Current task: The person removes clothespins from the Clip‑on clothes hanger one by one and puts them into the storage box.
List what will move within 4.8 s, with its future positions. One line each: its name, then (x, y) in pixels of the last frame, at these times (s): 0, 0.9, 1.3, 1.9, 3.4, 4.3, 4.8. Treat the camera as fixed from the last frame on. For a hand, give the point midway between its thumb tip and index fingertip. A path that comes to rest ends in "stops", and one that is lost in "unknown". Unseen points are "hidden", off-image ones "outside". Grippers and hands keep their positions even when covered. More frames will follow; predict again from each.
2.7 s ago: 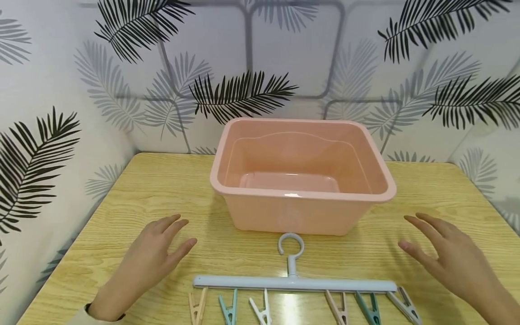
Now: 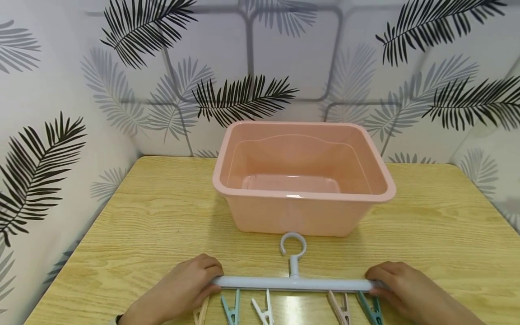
light blue clip hanger: (294, 283) (297, 272) (297, 248) (298, 189) (292, 157) (284, 151) (283, 153)
gray clothespin: hidden (400, 299) (403, 278) (401, 221) (445, 184) (414, 183) (417, 184)
dark teal clothespin: (372, 311) (368, 287) (367, 268) (371, 215) (367, 182) (361, 169) (361, 176)
pale pink clothespin: (340, 309) (332, 289) (332, 270) (333, 212) (328, 178) (326, 171) (325, 175)
left hand: (227, 273) (219, 263) (218, 235) (235, 183) (231, 153) stops
right hand: (359, 276) (368, 263) (380, 245) (383, 192) (419, 172) (395, 176) (398, 177)

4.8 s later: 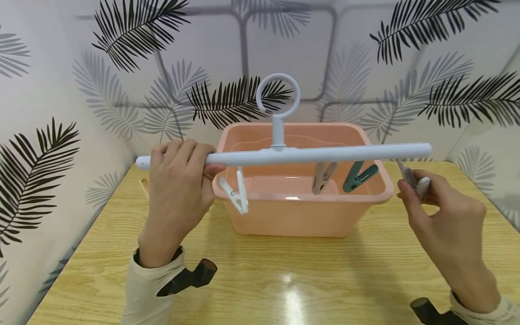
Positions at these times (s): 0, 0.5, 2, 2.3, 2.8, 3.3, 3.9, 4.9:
light blue clip hanger: (279, 155) (278, 158) (276, 170) (280, 172) stops
gray clothespin: (414, 182) (414, 180) (387, 160) (386, 156) (368, 150) (343, 156) (330, 164) (325, 164)
dark teal clothespin: (358, 177) (356, 181) (357, 198) (360, 202) (361, 206) (360, 206) (362, 203) (358, 202)
pale pink clothespin: (323, 177) (321, 180) (319, 194) (321, 197) stops
left hand: (225, 157) (222, 160) (214, 165) stops
right hand: (395, 177) (395, 175) (376, 159) (372, 156) (355, 155) (337, 161) (325, 167) (319, 170)

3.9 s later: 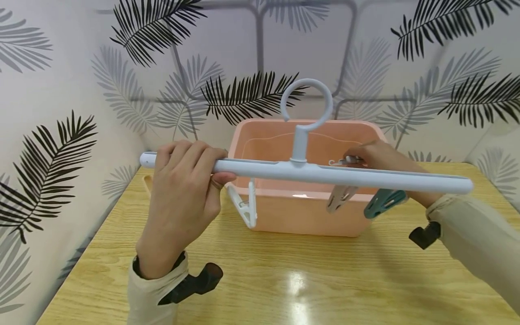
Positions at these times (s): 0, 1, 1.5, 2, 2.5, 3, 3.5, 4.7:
light blue clip hanger: (298, 172) (296, 169) (296, 170) (298, 171) (298, 167) (305, 161) (308, 152) (311, 156)
gray clothespin: (348, 162) (340, 162) (332, 184) stops
dark teal clothespin: (383, 202) (379, 201) (378, 200) (381, 202) (384, 197) (389, 190) (392, 190) (420, 188)
pale pink clothespin: (340, 198) (337, 196) (337, 196) (339, 197) (341, 193) (347, 186) (351, 176) (350, 180)
left hand: (234, 162) (232, 163) (231, 162) (232, 162) (235, 161) (244, 156) (248, 149) (253, 154)
right hand: (339, 166) (332, 168) (340, 149) (364, 148) (394, 154) (400, 171) (394, 177) (395, 186)

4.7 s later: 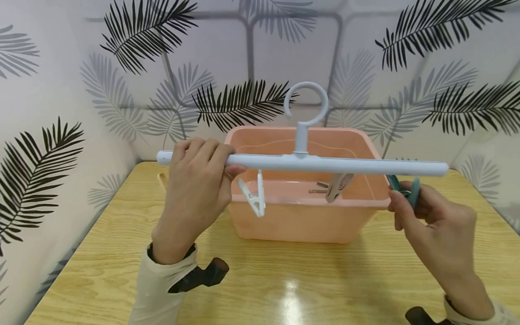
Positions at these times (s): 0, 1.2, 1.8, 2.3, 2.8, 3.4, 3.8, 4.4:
light blue clip hanger: (300, 162) (312, 166) (312, 169) (313, 169) (289, 160) (286, 161) (287, 162) (295, 164)
dark teal clothespin: (405, 193) (413, 196) (408, 197) (414, 197) (416, 190) (401, 193) (401, 192) (410, 193)
pale pink clothespin: (338, 186) (349, 188) (350, 192) (352, 192) (333, 184) (324, 182) (324, 182) (332, 184)
left hand: (243, 161) (254, 168) (256, 172) (256, 172) (235, 166) (231, 164) (233, 160) (239, 163)
right hand: (382, 191) (396, 201) (395, 198) (398, 193) (404, 182) (386, 192) (386, 191) (393, 191)

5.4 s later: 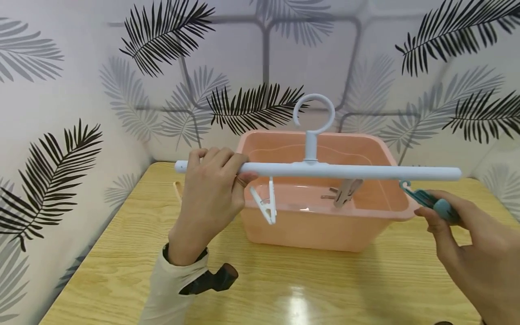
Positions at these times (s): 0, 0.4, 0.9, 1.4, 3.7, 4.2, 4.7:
light blue clip hanger: (310, 170) (309, 170) (309, 170) (312, 166) (309, 222) (309, 221) (305, 214)
dark teal clothespin: (435, 204) (435, 204) (446, 202) (442, 199) hidden (316, 198) (316, 198)
pale pink clothespin: (347, 191) (345, 193) (345, 192) (350, 188) (341, 248) (340, 246) (340, 239)
left hand: (254, 167) (253, 168) (256, 167) (258, 166) (253, 203) (254, 203) (252, 198)
right hand: (412, 200) (414, 199) (426, 199) (424, 194) unknown

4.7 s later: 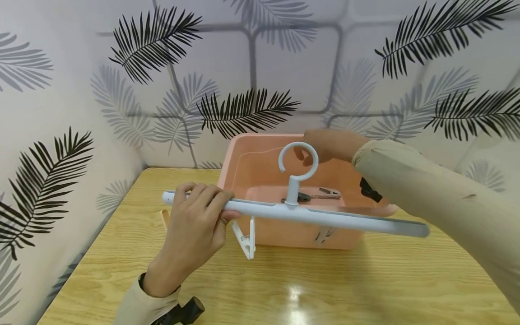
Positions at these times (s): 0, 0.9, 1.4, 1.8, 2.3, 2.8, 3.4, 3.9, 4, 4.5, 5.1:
light blue clip hanger: (291, 213) (293, 200) (298, 170) (307, 154) (311, 158) (310, 174) (300, 176) (287, 168) (287, 167) (292, 175) (295, 179)
pale pink clothespin: (324, 236) (327, 221) (338, 196) (349, 182) (369, 186) (376, 196) (360, 192) (361, 197) (363, 198) (398, 191) (402, 197)
left hand: (240, 199) (242, 189) (249, 170) (253, 156) (258, 160) (258, 170) (252, 178) (240, 174) (240, 173) (243, 176) (247, 178)
right hand: (301, 164) (339, 139) (416, 187) (345, 174) (349, 181) (361, 198) (349, 188) (350, 201) (354, 203) (397, 191) (400, 196)

